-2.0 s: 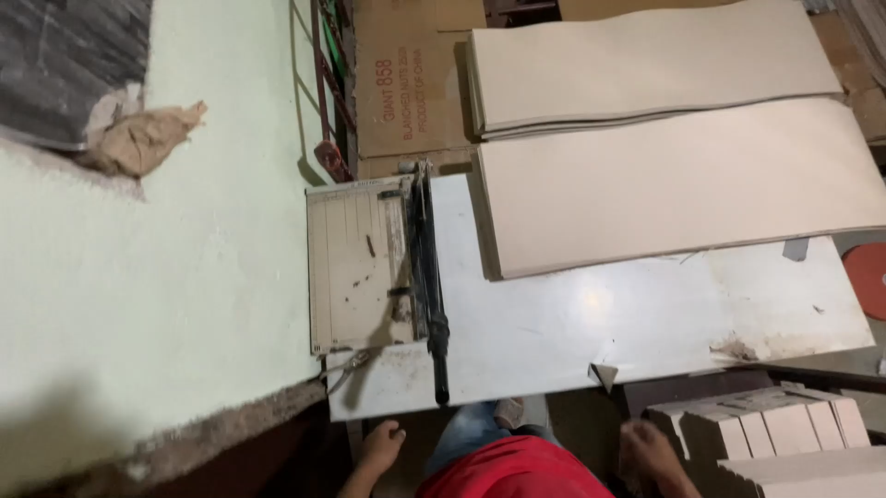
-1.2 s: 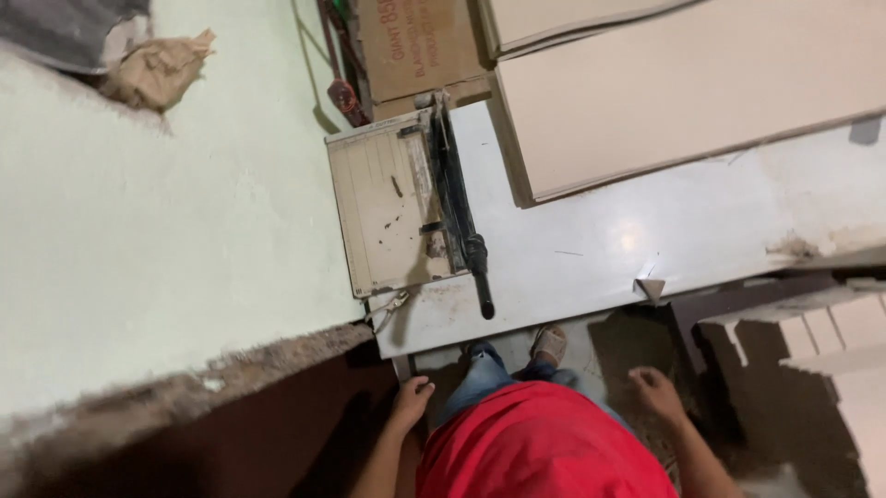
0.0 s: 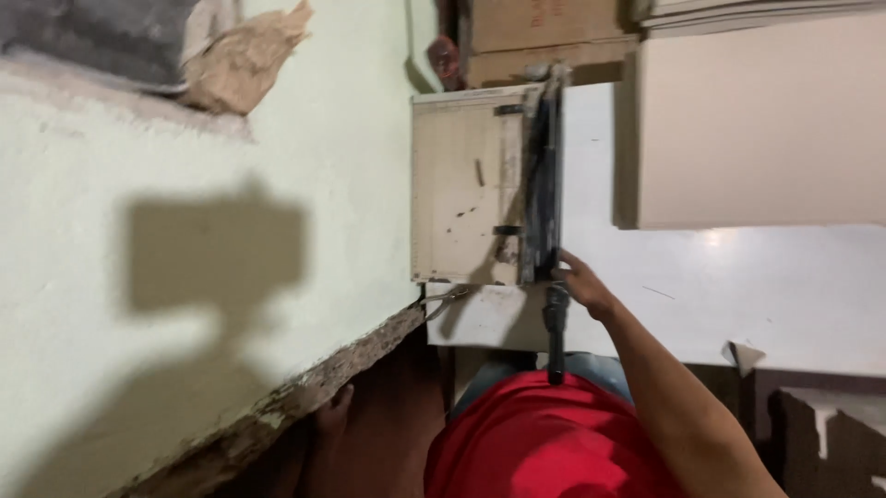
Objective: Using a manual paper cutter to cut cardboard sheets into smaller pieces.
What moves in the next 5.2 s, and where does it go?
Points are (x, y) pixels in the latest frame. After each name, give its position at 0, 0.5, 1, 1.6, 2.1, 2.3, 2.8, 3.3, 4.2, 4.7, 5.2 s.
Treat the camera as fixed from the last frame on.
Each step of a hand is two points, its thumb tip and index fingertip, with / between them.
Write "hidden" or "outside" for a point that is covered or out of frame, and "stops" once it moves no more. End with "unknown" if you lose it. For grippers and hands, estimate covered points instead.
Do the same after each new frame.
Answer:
large beige cardboard sheet: (782, 125) (782, 125) (782, 125) outside outside outside outside outside (819, 167) (831, 167) (831, 167)
left hand: (349, 383)/(338, 376) (448, 363)/(448, 347) (537, 274)/(544, 261) (690, 228)/(660, 225) (692, 205)/(675, 214) (731, 197)/(722, 211) (621, 266)/(620, 261) (475, 301)/(480, 305) (554, 229)/(551, 176) (535, 232)/(541, 177) (532, 231)/(541, 176)
right hand: (553, 267)/(543, 251) (664, 356)/(669, 345) (666, 410)/(667, 401) (699, 335)/(716, 307) (675, 336)/(694, 305) (715, 305)/(703, 296) (781, 266)/(791, 305) (677, 312)/(667, 344) (628, 255)/(630, 255) (563, 280)/(584, 260) (555, 327)/(568, 286)

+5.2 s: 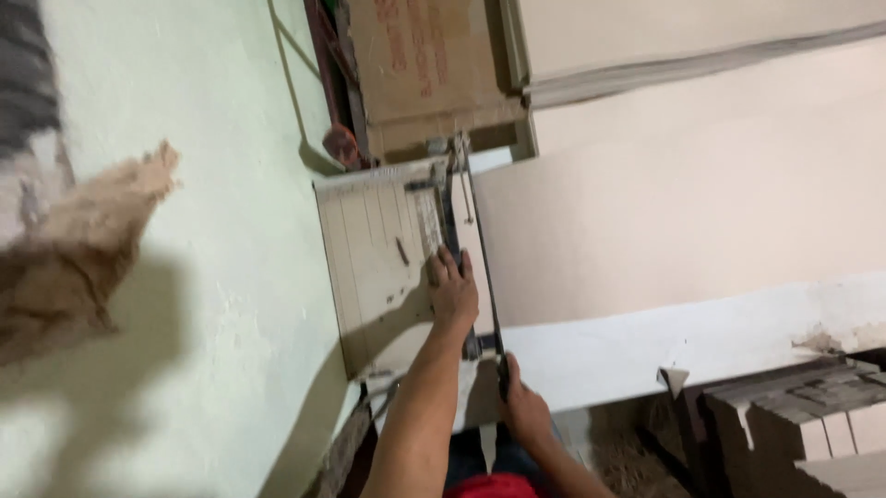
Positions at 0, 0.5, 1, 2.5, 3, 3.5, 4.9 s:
large beige cardboard sheet: (699, 221) (699, 221) (742, 238) (735, 222) (732, 220) (717, 225) (728, 225)
narrow cardboard strip: (468, 235) (466, 271) (380, 263) (380, 263) (380, 263) (380, 263) hidden
narrow cardboard strip: hidden hidden hidden hidden (415, 280) (392, 272) hidden
left hand: (464, 308)/(462, 251) (472, 322)/(470, 328) (438, 324)/(441, 296) (480, 325)/(476, 262) (457, 338)/(453, 344) (486, 321)/(470, 263) (451, 342)/(451, 341)
right hand: (507, 401)/(511, 355) (585, 334)/(579, 333) (621, 322)/(620, 335) (500, 413)/(521, 360) (614, 297)/(620, 306) (580, 315)/(573, 327) (612, 303)/(610, 320)

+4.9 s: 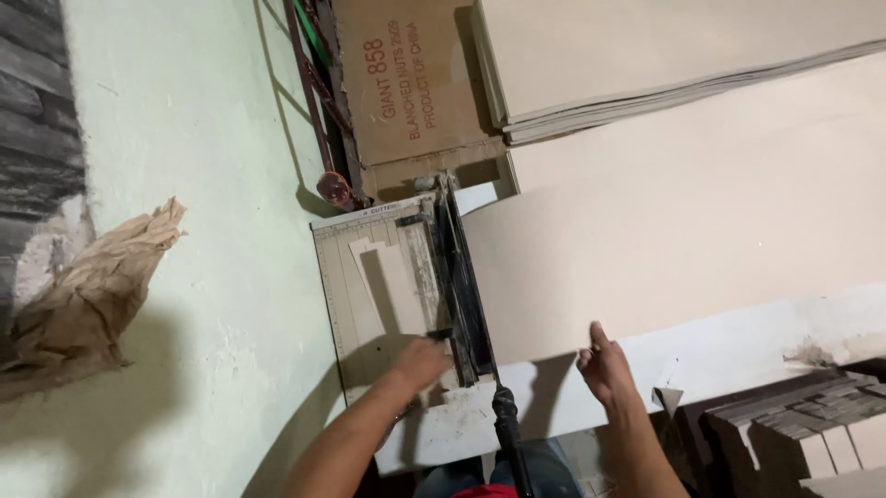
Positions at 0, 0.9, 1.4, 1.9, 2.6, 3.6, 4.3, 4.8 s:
large beige cardboard sheet: (692, 246) (654, 238) (654, 238) (673, 239) (661, 247) (670, 245) (651, 243) (651, 243)
paper cutter blade arm with black handle: (490, 343) (490, 343) (486, 332) (492, 345) (492, 345) (492, 345) (492, 345) (486, 325)
narrow cardboard strip: (407, 311) (385, 292) (385, 292) hidden hidden hidden hidden hidden
narrow cardboard strip: hidden hidden (460, 285) (409, 308) (396, 302) hidden hidden hidden
narrow cardboard strip: hidden hidden hidden hidden hidden (417, 312) (402, 301) (402, 301)
left hand: (443, 368)/(443, 367) (465, 327)/(451, 263) (466, 328)/(455, 265) (450, 342)/(449, 348) (470, 336)/(454, 273) (448, 357)/(447, 363) (472, 337)/(448, 294) (473, 337)/(460, 280)
right hand: (596, 325)/(597, 342) (498, 414)/(518, 376) (488, 416)/(505, 385) (594, 323)/(599, 338) (519, 368)/(525, 356) (608, 325)/(613, 339) (528, 371)/(534, 357) (495, 420)/(508, 379)

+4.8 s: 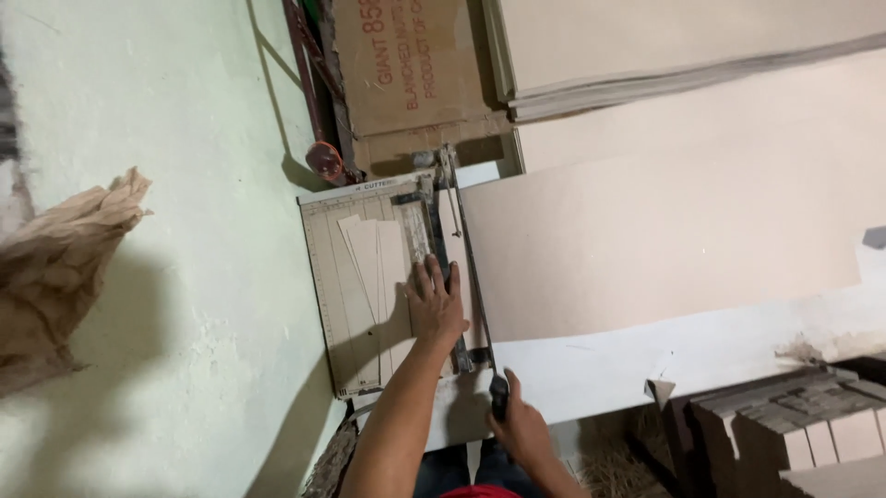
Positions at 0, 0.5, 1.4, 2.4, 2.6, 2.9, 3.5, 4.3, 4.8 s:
large beige cardboard sheet: (664, 232) (668, 235) (650, 239) (650, 241) (650, 241) (650, 241) (643, 257) (642, 248) (642, 248)
paper cutter blade arm with black handle: (482, 311) (488, 334) (488, 334) (488, 334) (488, 334) (488, 334) (488, 334) (484, 317) (476, 298)
narrow cardboard strip: (461, 267) (408, 294) (390, 288) (390, 288) (390, 288) hidden hidden hidden hidden
narrow cardboard strip: hidden hidden hidden (462, 279) (437, 302) (385, 293) (387, 285) stops
left hand: (468, 324)/(456, 263) (441, 351)/(439, 353) (470, 315)/(453, 256) (467, 317)/(468, 313) (460, 372)/(468, 363) (398, 342)/(406, 337) (449, 321)/(448, 284) (462, 327)/(453, 262) (464, 329)/(453, 263)
right hand: (488, 410)/(503, 368) (602, 313)/(609, 331) (566, 327)/(567, 333) (519, 370)/(510, 353) (494, 339)/(492, 316) (518, 335)/(514, 328) (565, 338)/(568, 345) (487, 417)/(501, 373) (484, 410)/(501, 370)

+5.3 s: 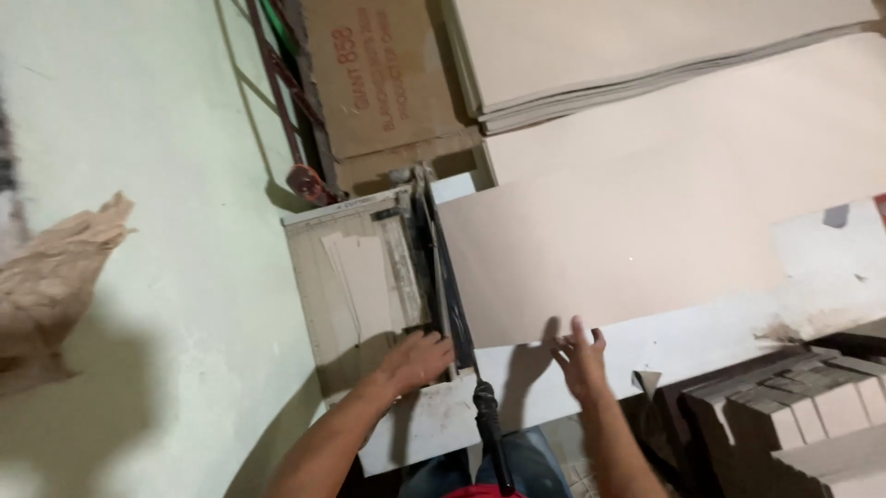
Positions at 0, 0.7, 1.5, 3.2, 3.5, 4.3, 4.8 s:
large beige cardboard sheet: (609, 245) (611, 238) (596, 252) (597, 241) (588, 261) (576, 243) (576, 243)
paper cutter blade arm with black handle: (468, 335) (468, 335) (468, 335) (468, 335) (468, 335) (468, 335) (464, 304)
narrow cardboard strip: (443, 297) (444, 283) (373, 311) hidden hidden hidden hidden
left hand: (442, 351)/(444, 350) (453, 359)/(463, 346) (393, 367)/(398, 360) (410, 362)/(412, 362) (415, 325)/(413, 308) (451, 328)/(433, 271) (451, 326)/(435, 266)
right hand: (573, 316)/(590, 326) (577, 312)/(584, 326) (550, 327)/(555, 336) (581, 314)/(589, 324) (564, 339)/(568, 347) (516, 358)/(524, 361) (487, 409)/(488, 364)

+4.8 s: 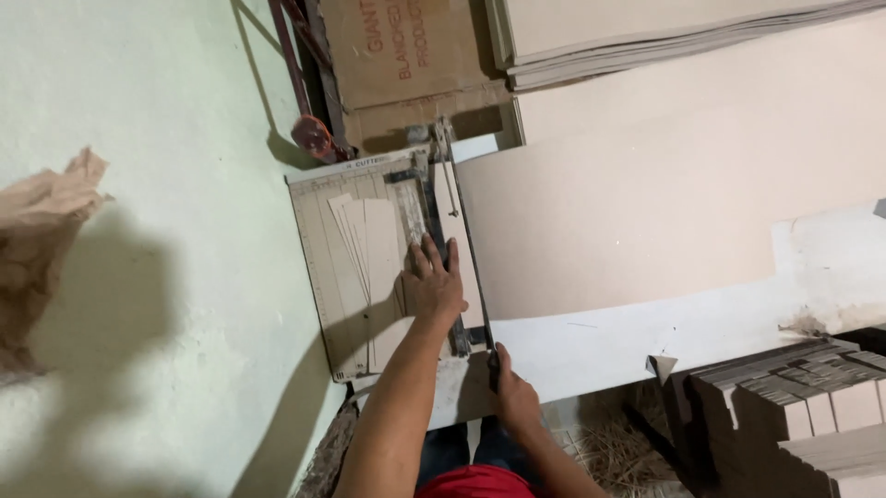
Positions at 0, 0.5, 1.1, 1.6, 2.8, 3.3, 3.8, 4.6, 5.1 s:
large beige cardboard sheet: (616, 221) (620, 215) (595, 223) (600, 226) (592, 240) (593, 233) (593, 233) (593, 233) (659, 259)
paper cutter blade arm with black handle: (478, 279) (486, 309) (486, 309) (483, 298) (488, 314) (488, 314) (478, 280) (487, 309) (487, 309)
narrow cardboard strip: (458, 242) (435, 268) (382, 265) (382, 265) hidden hidden hidden hidden hidden
narrow cardboard strip: hidden hidden hidden hidden hidden hidden (459, 247) (377, 272) (385, 251)
left hand: (463, 304)/(450, 238) (459, 332)/(450, 342) (464, 302)/(450, 247) (457, 308)/(450, 242) (429, 304)/(430, 281) (463, 305)/(448, 258) (463, 308)/(451, 242) (388, 308)/(414, 296) (398, 273)/(361, 252)
right hand: (495, 389)/(500, 344) (586, 299)/(599, 309) (563, 305)/(571, 312) (477, 401)/(504, 351) (559, 312)/(568, 322) (516, 351)/(525, 336) (491, 396)/(503, 348) (591, 344)/(587, 334) (720, 342)/(732, 310)

